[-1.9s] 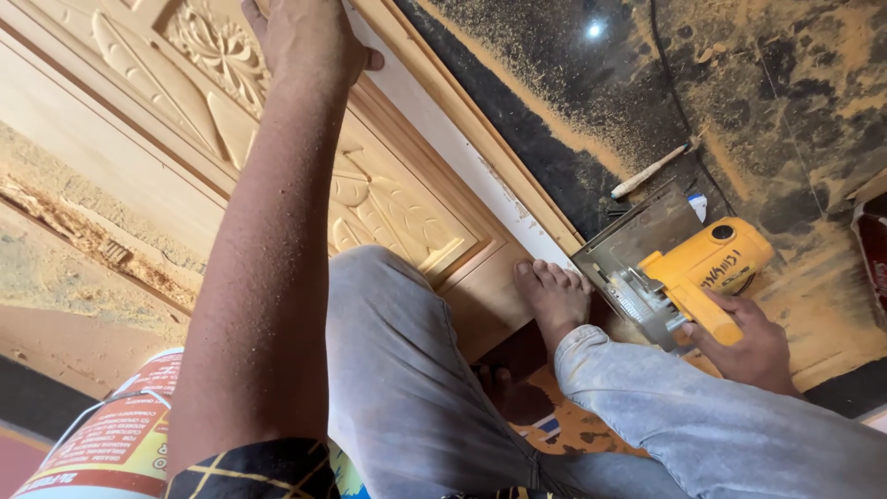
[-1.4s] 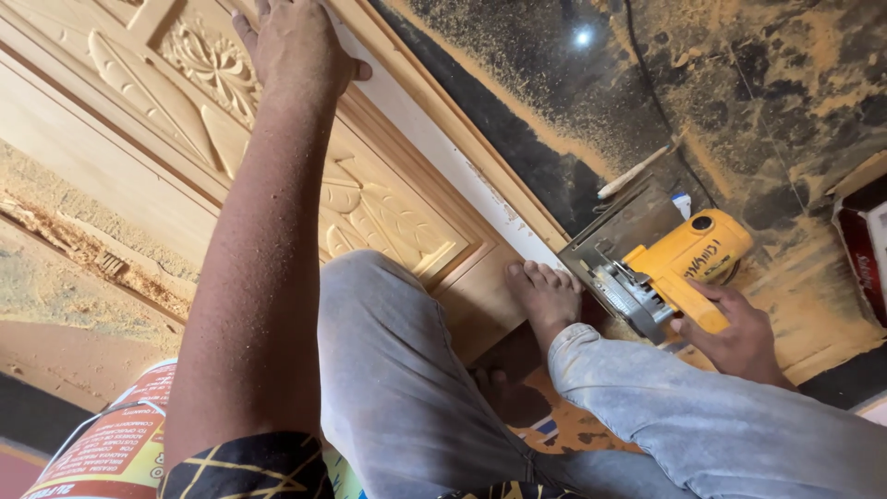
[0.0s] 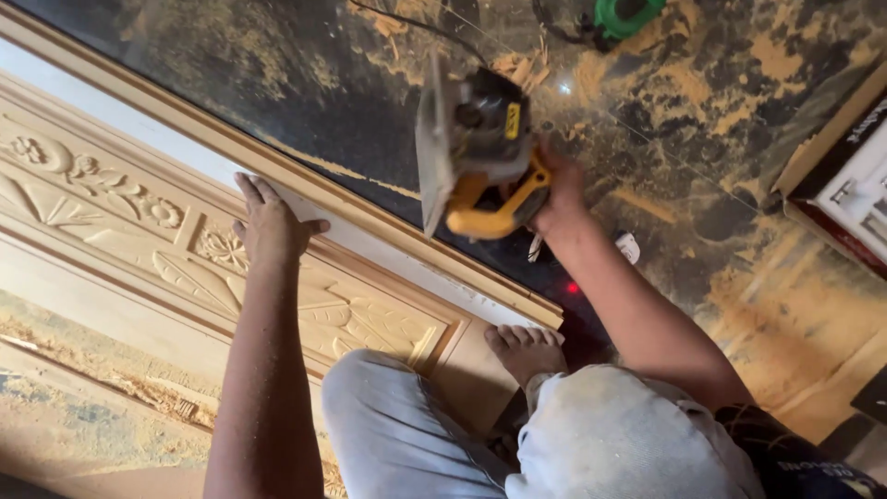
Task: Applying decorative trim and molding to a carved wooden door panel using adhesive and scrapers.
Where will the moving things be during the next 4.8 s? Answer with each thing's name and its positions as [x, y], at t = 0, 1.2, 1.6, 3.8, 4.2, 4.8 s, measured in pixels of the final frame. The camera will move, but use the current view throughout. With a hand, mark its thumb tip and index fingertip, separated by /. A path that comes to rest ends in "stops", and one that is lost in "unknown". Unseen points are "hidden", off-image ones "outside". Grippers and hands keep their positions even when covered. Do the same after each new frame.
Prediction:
yellow circular saw: [482, 146] [503, 143] [503, 143] [503, 143] [503, 143] [527, 112]
long white straightedge strip: [222, 171] [380, 249] [381, 245] [155, 136] [355, 234] [355, 234]
left hand: [330, 230]/[251, 177] [332, 219]/[287, 178] [337, 224]/[289, 175] [335, 231]/[277, 177] [334, 227]/[279, 171] [341, 224]/[285, 167]
right hand: [540, 143]/[520, 151] [562, 324]/[571, 317] [565, 333]/[565, 330] unknown

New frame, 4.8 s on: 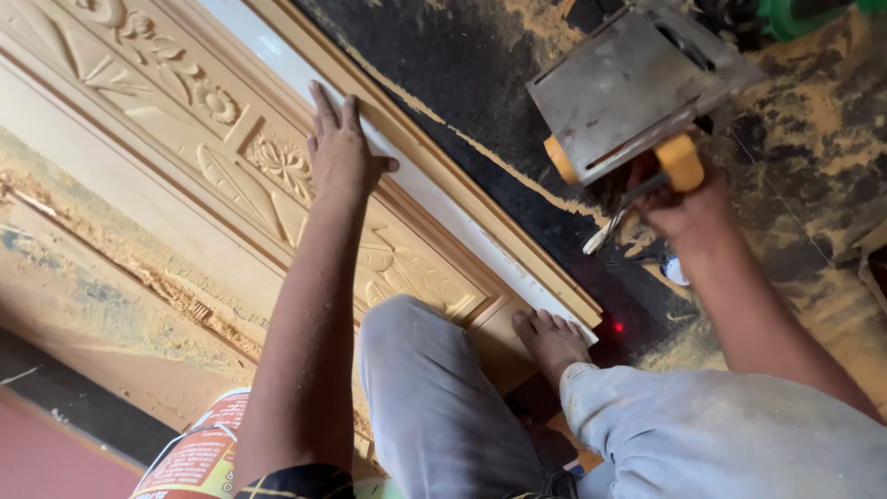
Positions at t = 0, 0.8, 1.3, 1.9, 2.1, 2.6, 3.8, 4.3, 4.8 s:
yellow circular saw: [640, 100] [703, 206] [756, 330] [701, 336] [696, 334] [692, 332] [697, 338] [684, 324] [675, 312]
left hand: [395, 170]/[350, 90] [392, 179]/[336, 93] [390, 180]/[337, 126] [389, 174]/[334, 119] [389, 174]/[333, 116] [387, 175]/[324, 106] [384, 176]/[322, 108] [389, 179]/[326, 110] [392, 180]/[329, 112]
right hand: [687, 145]/[663, 153] [677, 239]/[701, 173] [737, 366]/[738, 314] [688, 390]/[699, 346] [684, 391]/[692, 346] [673, 388]/[680, 341] [671, 386]/[679, 342] [657, 375]/[664, 327] [646, 363]/[657, 316]

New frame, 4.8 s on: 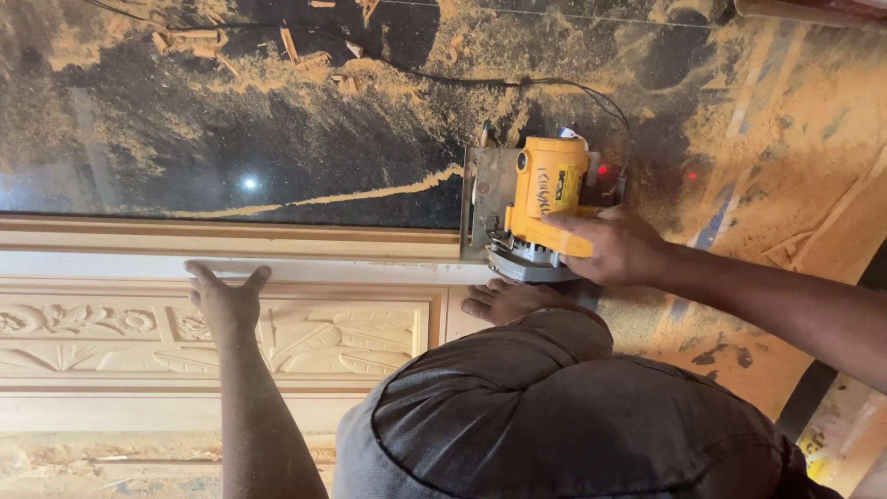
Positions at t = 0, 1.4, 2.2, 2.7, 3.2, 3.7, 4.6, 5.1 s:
yellow circular saw: [538, 205] [389, 209] [322, 219] [279, 218] [230, 217] [185, 210] [202, 225] [181, 235]
left hand: [270, 271]/[184, 264] [264, 264]/[175, 265] [261, 273]/[170, 270] [267, 271]/[176, 269] [273, 269]/[183, 268] [268, 268]/[177, 270] [233, 263]/[194, 256] [235, 273]/[183, 269]
right hand: [568, 257]/[544, 213] [415, 254]/[395, 212] [348, 256]/[328, 215] [309, 249]/[283, 208] [252, 237]/[226, 200] [197, 232]/[171, 195] [210, 234]/[171, 187] [212, 259]/[178, 217]

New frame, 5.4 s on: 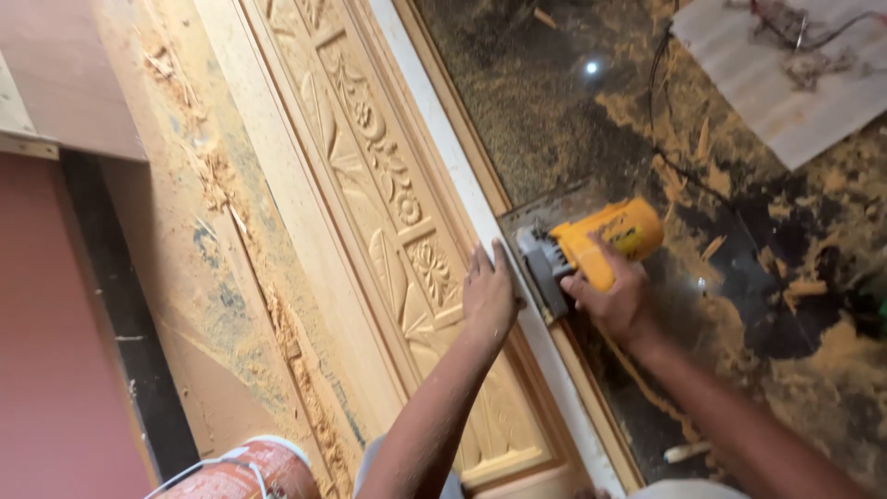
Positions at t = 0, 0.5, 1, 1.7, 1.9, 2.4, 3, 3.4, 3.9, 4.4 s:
yellow circular saw: [582, 249] [593, 231] [588, 225] [567, 191] [556, 160] [518, 92] [476, 19] outside outside outside
left hand: [520, 304]/[491, 241] [500, 238]/[471, 175] [469, 187]/[440, 119] [471, 183]/[442, 117] [474, 183]/[443, 117] [469, 177]/[440, 113] [464, 169]/[436, 111] [462, 168]/[437, 110] stops
right hand: [565, 285]/[582, 239] [581, 257]/[601, 220] [581, 257]/[597, 218] [564, 217]/[575, 182] [551, 188]/[564, 152] [512, 113]/[520, 83] [469, 30]/[475, 3] outside outside outside

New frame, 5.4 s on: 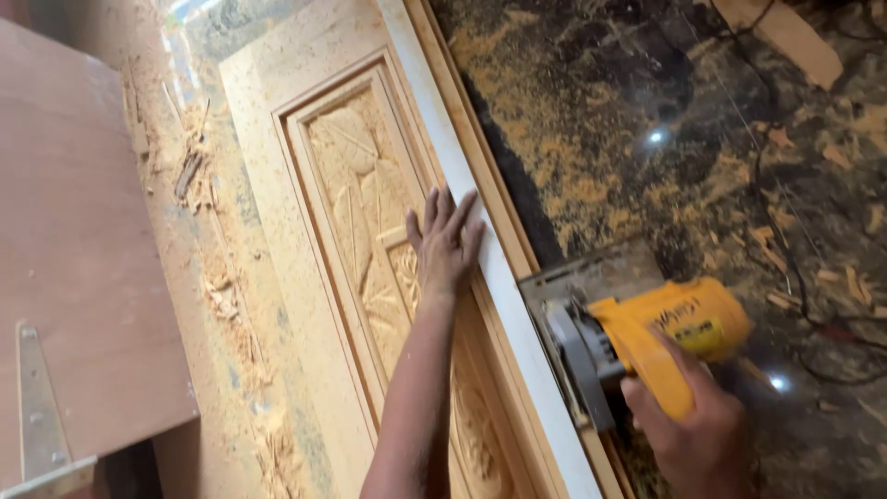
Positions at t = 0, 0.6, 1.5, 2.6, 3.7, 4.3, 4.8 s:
yellow circular saw: [631, 340] [628, 303] [616, 326] [553, 189] [489, 45] outside outside
left hand: [478, 222]/[469, 192] [500, 235]/[482, 191] [471, 219]/[457, 185] [473, 216]/[461, 184] [472, 218]/[460, 185] stops
right hand: [634, 378]/[657, 333] [598, 295]/[614, 259] [621, 379]/[646, 331] [549, 210]/[565, 170] [480, 51]/[493, 19] outside unknown

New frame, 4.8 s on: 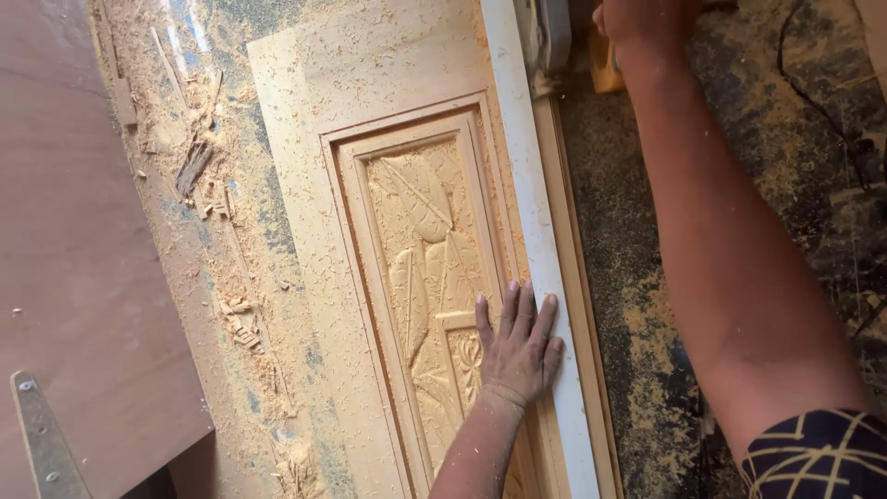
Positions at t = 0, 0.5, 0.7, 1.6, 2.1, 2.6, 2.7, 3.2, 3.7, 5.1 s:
yellow circular saw: [598, 37] outside [704, 85] outside outside outside outside outside outside outside
left hand: [557, 335]/[549, 293] [559, 336]/[552, 292] [559, 340]/[548, 295] [551, 337]/[533, 286] [527, 304]/[515, 269] outside outside outside outside outside

